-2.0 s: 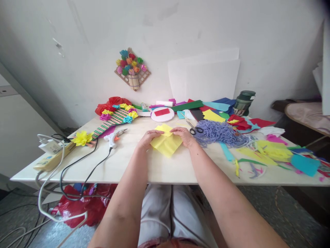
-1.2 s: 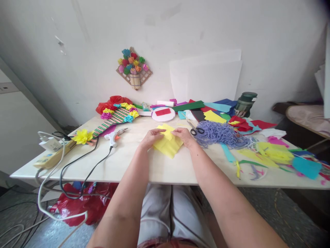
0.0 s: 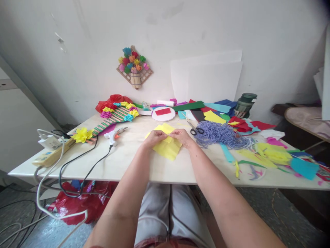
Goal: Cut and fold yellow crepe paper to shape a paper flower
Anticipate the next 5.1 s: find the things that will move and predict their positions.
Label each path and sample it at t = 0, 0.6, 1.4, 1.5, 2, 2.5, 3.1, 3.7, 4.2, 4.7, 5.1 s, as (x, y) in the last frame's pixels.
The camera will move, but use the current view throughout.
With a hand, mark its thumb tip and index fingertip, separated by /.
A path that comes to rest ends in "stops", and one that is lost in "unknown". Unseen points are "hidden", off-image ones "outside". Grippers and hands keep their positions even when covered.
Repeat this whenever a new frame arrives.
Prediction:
folded yellow crepe paper square: (168, 145) (167, 144) (166, 144) (167, 143) (168, 138) (167, 139) (167, 137) (167, 140) stops
left hand: (168, 136)/(166, 138) (165, 135)/(160, 138) (167, 136)/(164, 139) (167, 137)/(163, 140) (165, 131)/(162, 133) (165, 131)/(161, 135) (165, 131)/(163, 133) stops

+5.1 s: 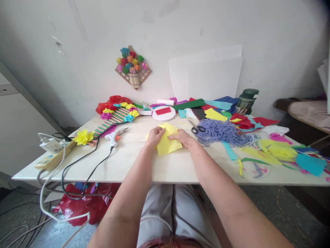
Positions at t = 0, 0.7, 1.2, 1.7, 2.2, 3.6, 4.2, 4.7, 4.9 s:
right hand: (168, 139)/(167, 135) (171, 131)/(169, 130) (171, 131)/(168, 126) (172, 133)/(168, 128) (171, 130)/(168, 130) (169, 132)/(170, 135) stops

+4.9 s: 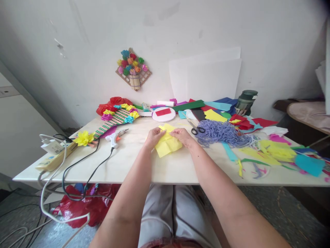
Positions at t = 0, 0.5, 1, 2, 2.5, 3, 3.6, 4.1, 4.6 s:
left hand: (167, 132)/(163, 134) (166, 131)/(162, 135) (169, 132)/(165, 137) (169, 133)/(164, 137) (166, 130)/(163, 133) (161, 127)/(159, 130) (165, 131)/(161, 133) (166, 132)/(163, 134) (164, 130)/(162, 133)
right hand: (170, 134)/(171, 136) (169, 135)/(170, 137) (166, 140)/(173, 141) (166, 140)/(174, 141) (169, 133)/(170, 137) (174, 126)/(169, 129) (173, 130)/(174, 130) (170, 133)/(171, 132) (171, 132)/(173, 133)

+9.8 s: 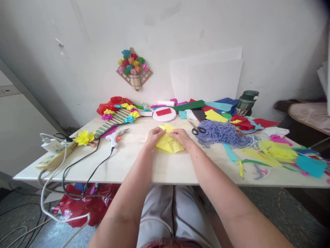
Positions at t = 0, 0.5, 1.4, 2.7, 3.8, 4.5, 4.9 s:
folded yellow crepe paper square: (169, 142) (169, 143) (169, 141) (168, 138) (169, 132) (168, 132) (166, 136)
right hand: (169, 134)/(171, 137) (169, 134)/(169, 137) (169, 134)/(173, 137) (171, 131)/(174, 134) (174, 128)/(176, 130) (173, 128)/(174, 131) (171, 131)/(173, 134)

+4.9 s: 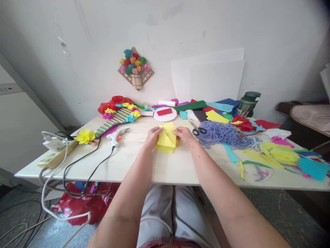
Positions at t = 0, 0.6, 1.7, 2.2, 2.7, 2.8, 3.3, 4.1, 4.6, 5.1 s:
left hand: (164, 129)/(162, 132) (164, 130)/(163, 132) (163, 132)/(162, 131) (163, 131)/(162, 129) (162, 131)/(162, 130) (162, 131)/(162, 130) (164, 130)/(164, 129) (167, 133)/(164, 134) stops
right hand: (172, 131)/(174, 134) (174, 131)/(173, 131) (174, 132)/(171, 131) (174, 132)/(171, 129) (176, 130)/(172, 130) (174, 130)/(172, 131) (172, 132)/(171, 128) (171, 131)/(171, 134) (171, 133)/(172, 135) (170, 134)/(172, 136)

